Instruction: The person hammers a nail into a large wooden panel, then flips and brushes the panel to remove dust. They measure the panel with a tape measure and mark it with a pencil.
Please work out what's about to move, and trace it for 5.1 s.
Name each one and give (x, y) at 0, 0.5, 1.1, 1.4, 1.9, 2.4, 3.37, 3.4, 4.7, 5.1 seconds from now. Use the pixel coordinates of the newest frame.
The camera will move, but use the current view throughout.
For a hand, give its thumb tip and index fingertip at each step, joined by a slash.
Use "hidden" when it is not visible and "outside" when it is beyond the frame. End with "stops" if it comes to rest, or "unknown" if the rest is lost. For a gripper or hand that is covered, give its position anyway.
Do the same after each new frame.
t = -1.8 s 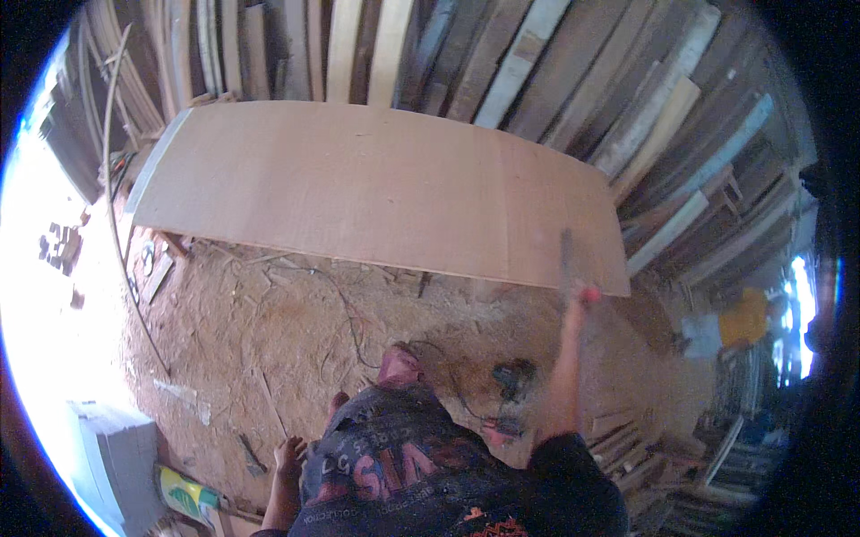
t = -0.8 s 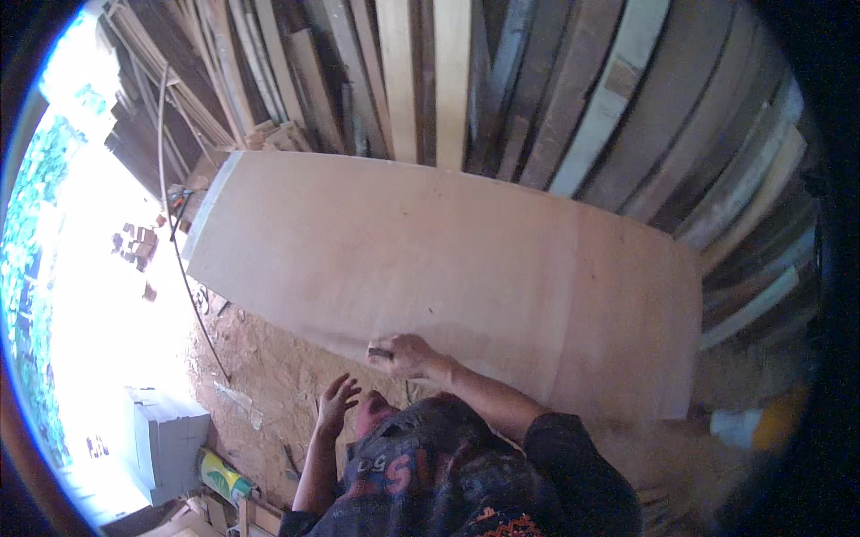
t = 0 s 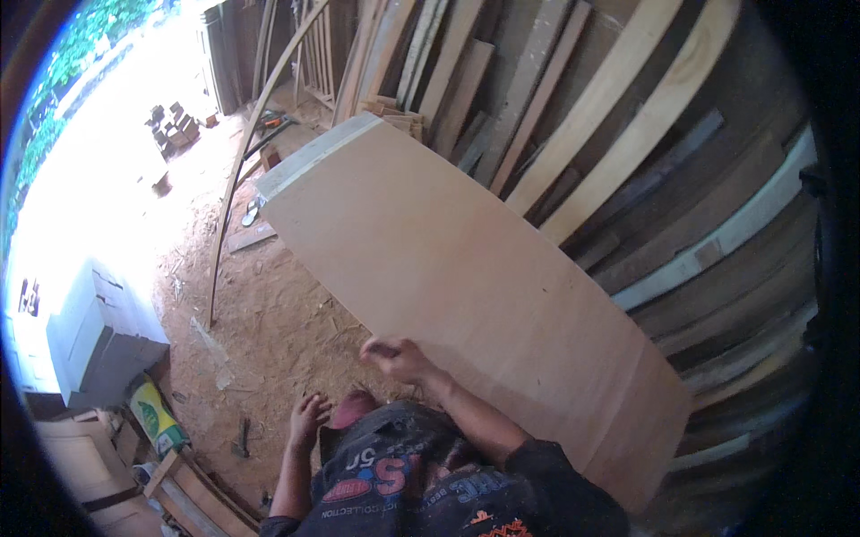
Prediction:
large plywood panel: (477, 302) (477, 302) (477, 302) (477, 302) (477, 302) (477, 302) (477, 302) (477, 302) (489, 350) (504, 339)
metal try square: (376, 346) (493, 260) (445, 173) (278, 279) (331, 139) (307, 167) hidden hidden hidden hidden
left hand: (316, 400)/(318, 396) (264, 422)/(268, 423) (252, 400)/(251, 399) (252, 354)/(253, 356) (226, 274)/(231, 278) (227, 302)/(236, 298) (315, 313)/(314, 313) (319, 312)/(318, 312) (524, 257)/(525, 233) (541, 249)/(537, 221)
right hand: (383, 351)/(379, 344) (492, 271)/(498, 272) (437, 185)/(441, 186) (281, 262)/(277, 260) (307, 168)/(320, 161) (300, 201)/(307, 190) (404, 414)/(405, 417) (408, 420)/(407, 423) (506, 467)/(512, 452) (508, 461)/(518, 441)

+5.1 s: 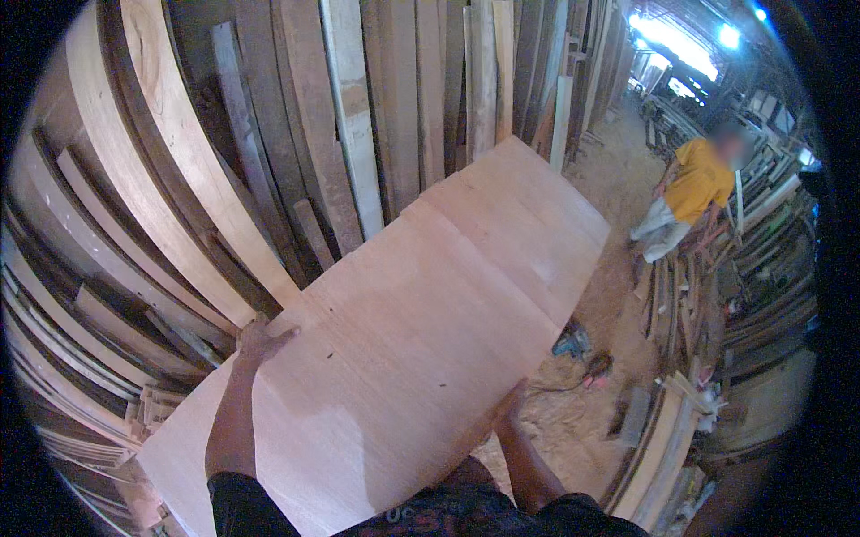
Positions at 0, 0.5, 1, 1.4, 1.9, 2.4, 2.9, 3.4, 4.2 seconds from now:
large plywood panel: (390, 349) (390, 357) (467, 406) (448, 418) (258, 353) (193, 395) (175, 426) (252, 467) (343, 448)
left hand: (298, 332)/(266, 321) (307, 376)/(258, 367) (503, 503)/(429, 536) outside outside unknown
right hand: (527, 379)/(507, 363) (528, 372)/(509, 367) (547, 335)/(525, 332) (584, 284)/(556, 272) (597, 306)/(563, 282) (584, 314)/(545, 293) (632, 319)/(615, 286) (556, 329)/(548, 275) (408, 333)/(421, 289)

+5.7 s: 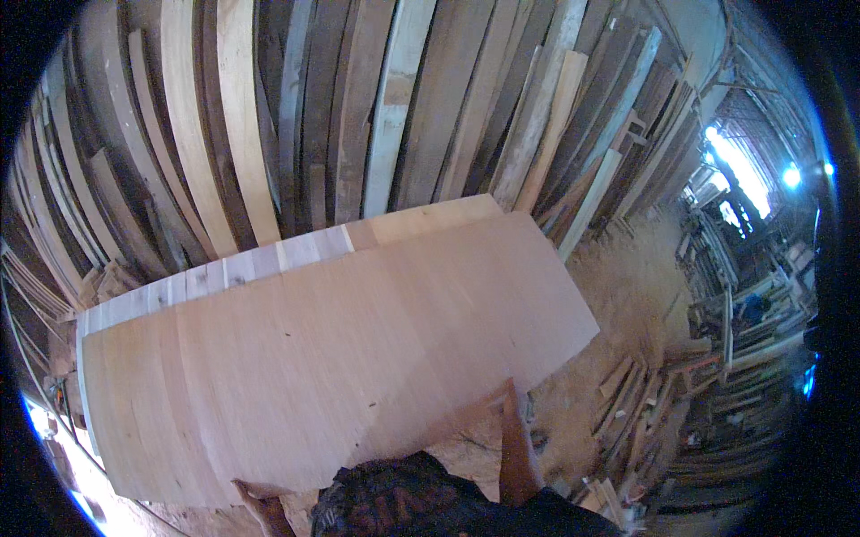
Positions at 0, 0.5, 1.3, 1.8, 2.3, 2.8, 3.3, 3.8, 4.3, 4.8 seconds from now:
large plywood panel: (343, 356) (342, 352) (313, 367) (315, 379) (350, 351) (379, 326) (364, 309) (342, 309) (283, 339) (280, 325)
left hand: (233, 481)/(242, 468) (229, 481)/(235, 469) (322, 477)/(333, 465) (328, 492)/(338, 485) (287, 463)/(306, 469) (256, 419)/(275, 433) (223, 434)/(245, 448) (246, 422)/(263, 424) (235, 447)/(243, 443) (225, 429)/(233, 425)
right hand: (512, 377)/(508, 375) (507, 375)/(506, 371) (379, 222)/(388, 203) (379, 225)/(389, 226) (470, 307)/(486, 291) (514, 370)/(506, 373) (510, 355)/(505, 358) (512, 346)/(506, 352) (502, 316)/(498, 322) (506, 318)/(502, 320)

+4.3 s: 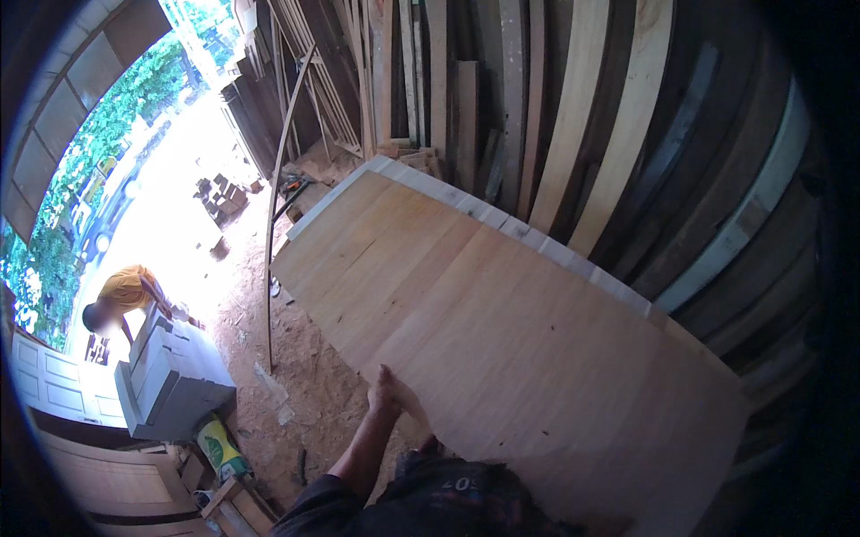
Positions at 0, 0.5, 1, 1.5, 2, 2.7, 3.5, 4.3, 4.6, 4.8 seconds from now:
large plywood panel: (504, 342) (511, 330) (554, 358) (560, 371) (519, 348) (487, 318) (433, 272) stops
left hand: (380, 366)/(389, 370) (389, 349)/(397, 352) (370, 340)/(384, 338) (363, 342)/(370, 340) (373, 358)/(380, 356) (410, 361)/(418, 366) (306, 362)/(314, 367) (296, 193)/(295, 191) (313, 193)/(312, 192) (310, 194)/(312, 193)
right hand: (637, 491)/(630, 491) (637, 495)/(633, 492) (614, 519)/(617, 505) (612, 513)/(608, 499) (633, 484)/(625, 480) (625, 478)/(632, 482) (410, 334)/(418, 347) (410, 339)/(421, 346) (392, 336)/(402, 344) (398, 345)/(401, 353)

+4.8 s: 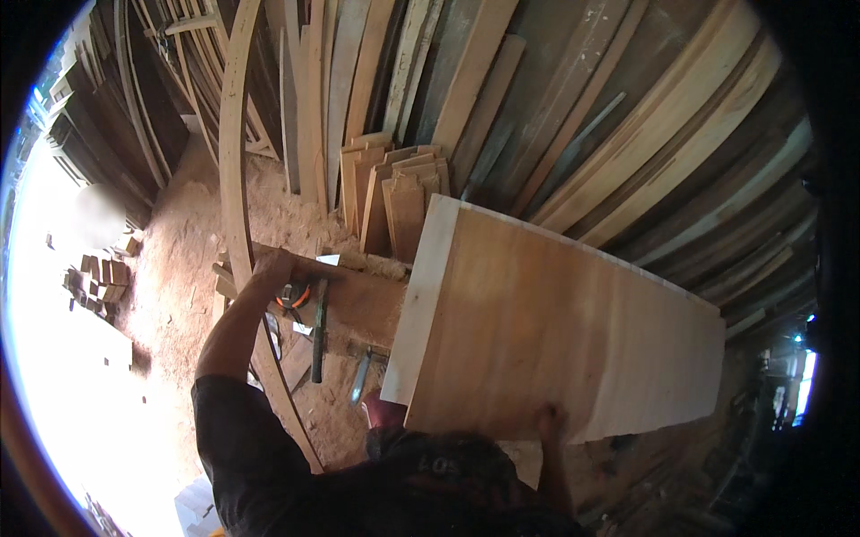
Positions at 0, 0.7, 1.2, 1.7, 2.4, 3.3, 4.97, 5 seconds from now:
orange and black tape measure: (293, 293) (293, 293) (293, 293) (293, 293) (293, 293) (290, 271) (435, 486) (434, 487)
dark pencil: (285, 266) (317, 259) (422, 374) (496, 391) (499, 389) (500, 386) (484, 427) (483, 428)
left hand: (291, 271)/(290, 267) (309, 248)/(309, 246) (445, 373)/(438, 359) outside (380, 303)/(365, 274) (300, 266)/(289, 252) (441, 471)/(438, 459) (439, 472)/(437, 460)
right hand: (544, 405)/(543, 408) (542, 397)/(545, 396) (469, 387)/(472, 381) (487, 383)/(484, 391) (488, 381)/(486, 390) (488, 379)/(487, 388) (468, 428)/(470, 425) (468, 430)/(469, 427)

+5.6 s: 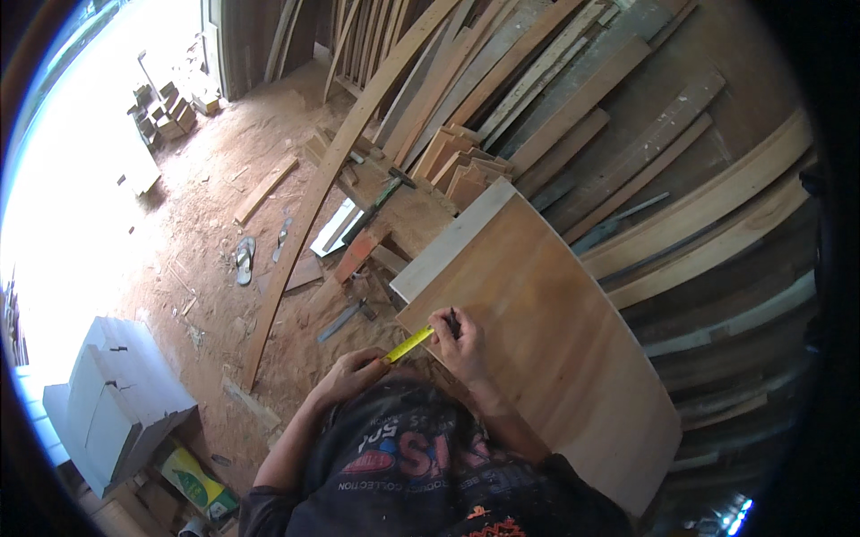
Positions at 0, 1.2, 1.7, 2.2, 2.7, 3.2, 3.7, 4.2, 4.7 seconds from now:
orange and black tape measure: (376, 365) (346, 380) (407, 359) stops
dark pencil: (453, 324) (556, 271) (530, 236) (530, 236) (525, 271) (526, 260) (547, 234) (536, 217) (507, 236)
left hand: (383, 363)/(384, 366) (349, 382)/(348, 383) (406, 361)/(398, 367) (407, 361)/(400, 368) (406, 356)/(398, 360) (404, 359)/(399, 361) (401, 360)/(394, 364) (405, 361)/(400, 364) (410, 359)/(404, 359)
right hand: (435, 318)/(435, 322) (542, 259)/(541, 267) (516, 230)/(521, 237) (519, 231)/(520, 238) (546, 240)/(518, 252) (519, 253)/(510, 254) (538, 225)/(540, 218) (529, 212)/(530, 209) (492, 238)/(487, 243)

